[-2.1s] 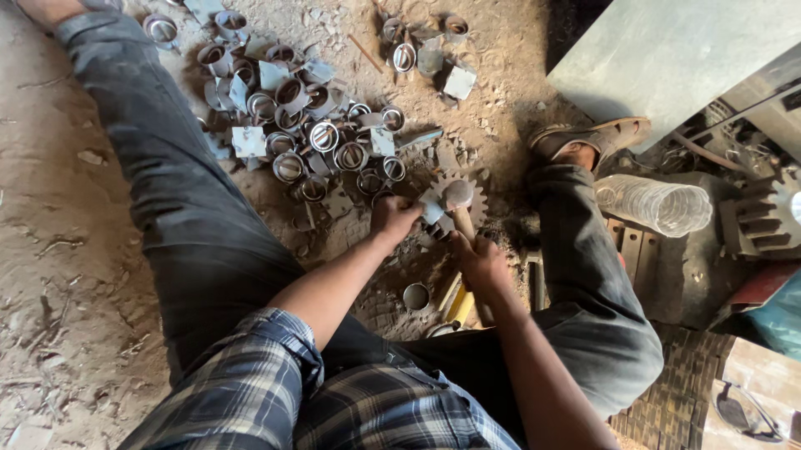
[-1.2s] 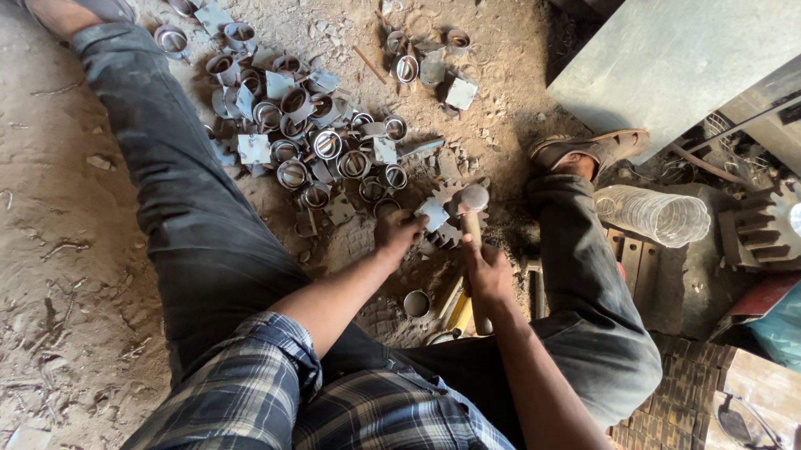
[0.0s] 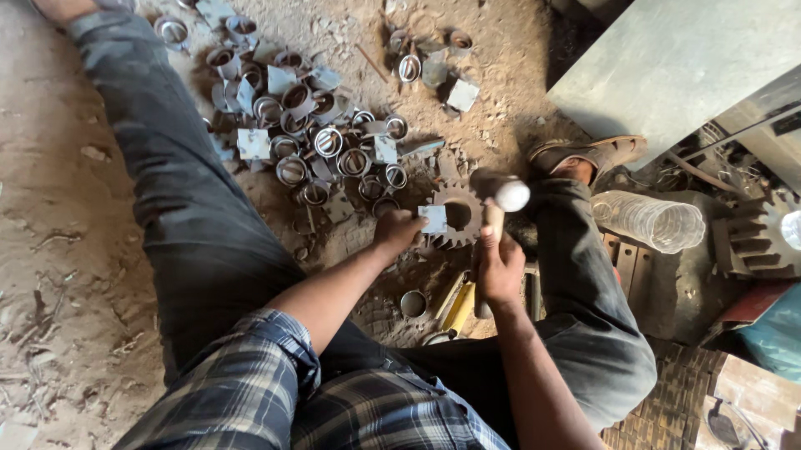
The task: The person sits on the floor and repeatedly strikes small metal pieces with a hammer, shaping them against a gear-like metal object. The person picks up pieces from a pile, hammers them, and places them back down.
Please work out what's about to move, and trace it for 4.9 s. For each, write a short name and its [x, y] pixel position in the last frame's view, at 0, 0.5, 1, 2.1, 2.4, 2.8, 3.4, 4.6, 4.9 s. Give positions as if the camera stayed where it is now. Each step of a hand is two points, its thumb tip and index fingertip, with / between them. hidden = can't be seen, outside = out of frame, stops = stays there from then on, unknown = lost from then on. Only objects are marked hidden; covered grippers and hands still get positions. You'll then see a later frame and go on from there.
wooden-handled hammer: [494, 220] [467, 222] [463, 226] [462, 228] [467, 222] [510, 219] [472, 226] [459, 226] [476, 220]
left hand: [426, 218]/[419, 232] [425, 215]/[418, 226] [425, 217]/[420, 220] [425, 215]/[420, 215] [425, 216]/[419, 215] [425, 215]/[419, 216] [429, 218]/[420, 211] [430, 216]/[423, 214] [425, 216]/[420, 223]
right hand: [484, 229]/[476, 250] [464, 236]/[462, 256] [459, 238]/[463, 263] [462, 238]/[462, 256] [460, 240]/[459, 264] [493, 236]/[488, 251] [462, 244]/[462, 268] [451, 245]/[457, 254] [466, 236]/[466, 254]

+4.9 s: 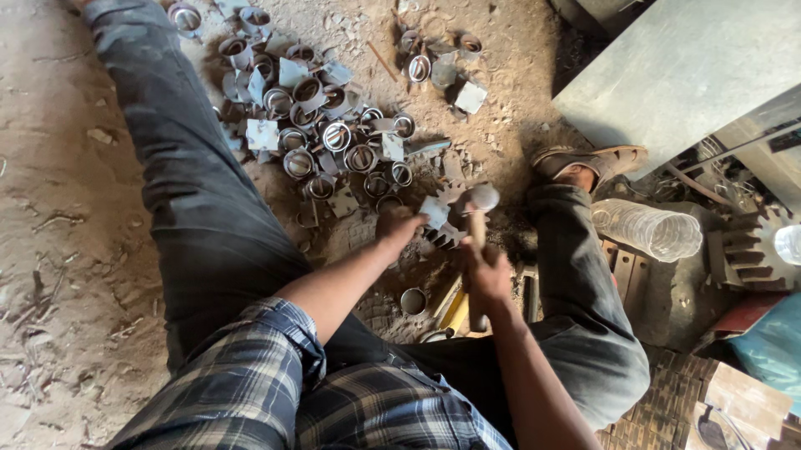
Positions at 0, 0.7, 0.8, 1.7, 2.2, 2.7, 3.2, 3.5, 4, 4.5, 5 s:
wooden-handled hammer: [477, 225] [467, 231] [467, 231] [456, 227] [484, 229] [464, 234] [482, 228] [497, 229] [481, 230] [489, 235] [471, 235]
left hand: [425, 219]/[419, 226] [429, 218]/[424, 223] [430, 220]/[424, 228] [423, 224]/[424, 220] [424, 216]/[422, 209] [423, 217]/[424, 213] [425, 216]/[419, 203] [433, 216]/[429, 205] [423, 215]/[420, 212] stops
right hand: [466, 240]/[465, 259] [460, 242]/[460, 264] [459, 241]/[460, 264] [450, 239]/[452, 262] [476, 237]/[469, 257] [458, 244]/[458, 270] [476, 239]/[470, 261] [492, 238]/[482, 258] [472, 241]/[467, 242] [480, 241]/[470, 259] [467, 244]/[461, 270]

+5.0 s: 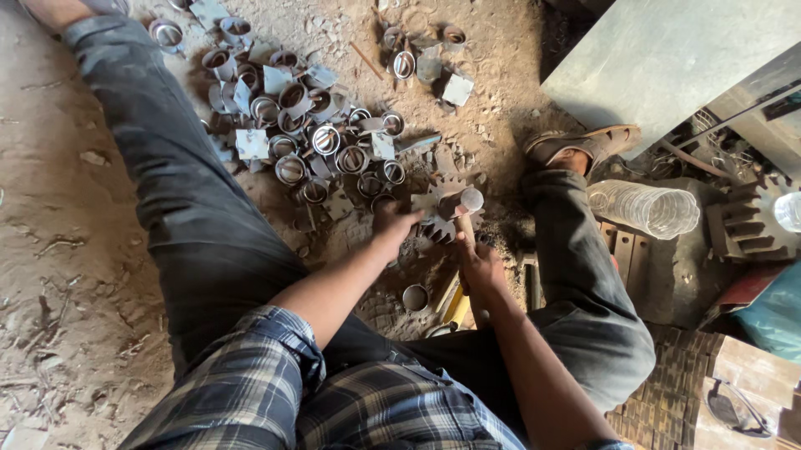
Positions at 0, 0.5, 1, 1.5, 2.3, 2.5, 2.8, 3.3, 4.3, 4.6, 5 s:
wooden-handled hammer: [464, 226] [480, 224] [465, 220] [456, 225] [461, 224] [445, 226] [446, 220] [497, 216] [481, 226] [465, 226] [484, 215]
right hand: [460, 236]/[457, 262] [469, 230]/[466, 241] [462, 230]/[459, 253] [450, 234]/[450, 261] [453, 238]/[452, 238] [438, 238]/[446, 256] [438, 235]/[443, 254] [478, 222]/[472, 228] [465, 233]/[466, 235] [458, 241]/[457, 262] [473, 231]/[472, 252]

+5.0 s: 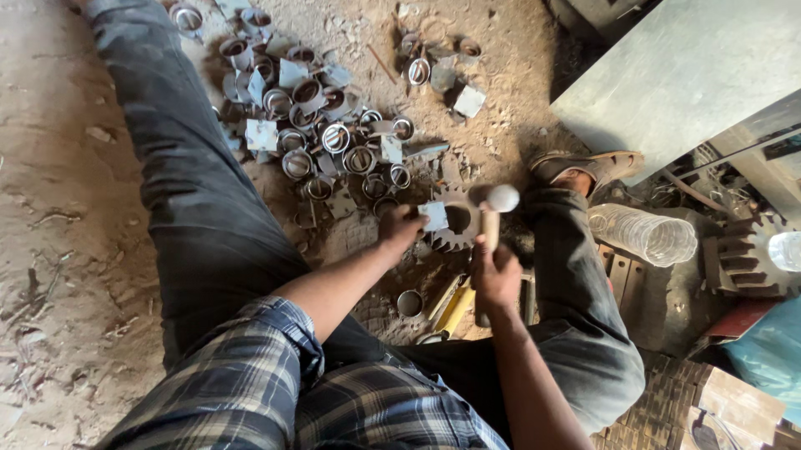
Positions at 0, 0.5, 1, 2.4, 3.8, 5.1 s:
wooden-handled hammer: [491, 224] [471, 231] [463, 230] [482, 229] [471, 232] [487, 230]
right hand: [479, 239]/[475, 260] [467, 244]/[463, 263] [460, 243]/[455, 265] [469, 238]/[470, 257] [464, 247]/[461, 271] [475, 240]/[473, 258]

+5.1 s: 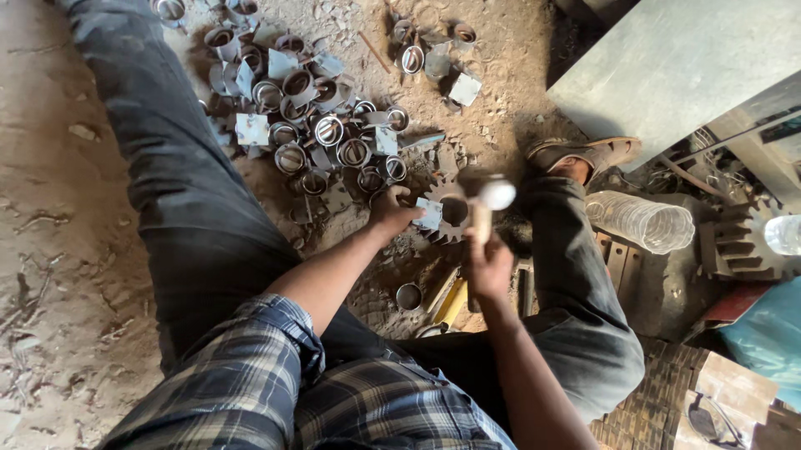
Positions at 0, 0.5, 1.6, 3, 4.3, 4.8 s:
wooden-handled hammer: [482, 220] [456, 217] [486, 218] [481, 222] [445, 232] [445, 232]
metal piece with square plate: [427, 214] [427, 210] [427, 217] [427, 221] [442, 145] [425, 170]
left hand: [423, 212]/[409, 194] [426, 219]/[418, 214] [422, 219]/[409, 207] [424, 223]/[408, 224] [437, 152]/[441, 139] [420, 174]/[420, 172]
right hand: [469, 231]/[468, 249] [449, 231]/[450, 254] [469, 234]/[466, 245] [473, 234]/[467, 255] [438, 252]/[451, 250] [433, 253]/[443, 251]

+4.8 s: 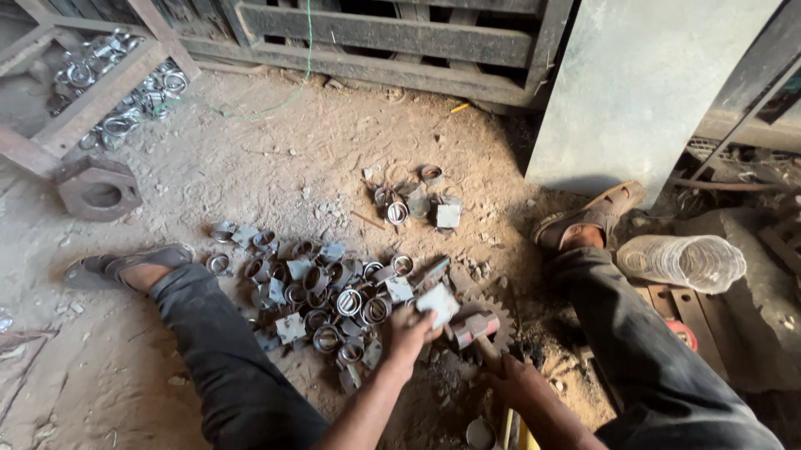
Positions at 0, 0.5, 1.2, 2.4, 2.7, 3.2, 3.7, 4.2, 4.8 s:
wooden-handled hammer: [487, 350] [482, 350] [479, 351] [484, 348] [484, 349] [479, 348] [480, 353] [490, 346] [514, 327]
metal piece with square plate: [436, 306] [415, 231] stops
metal piece with square plate: hidden hidden hidden hidden hidden [330, 276] [380, 290] [398, 308] [460, 330]
left hand: [431, 312]/[433, 309] [421, 247]/[414, 248] [381, 324]/[383, 319] [324, 280]/[316, 272] [316, 283]/[312, 281] [332, 276]/[328, 280] [363, 291]/[368, 288] [392, 313]/[394, 309] [457, 330]/[456, 329]
right hand: [483, 377]/[495, 370] [477, 376]/[496, 369] [478, 374]/[491, 366] [475, 370]/[494, 363] [477, 371]/[496, 361] [474, 374]/[489, 366] [479, 373]/[493, 370] [492, 356]/[494, 357] [503, 340]/[513, 358]

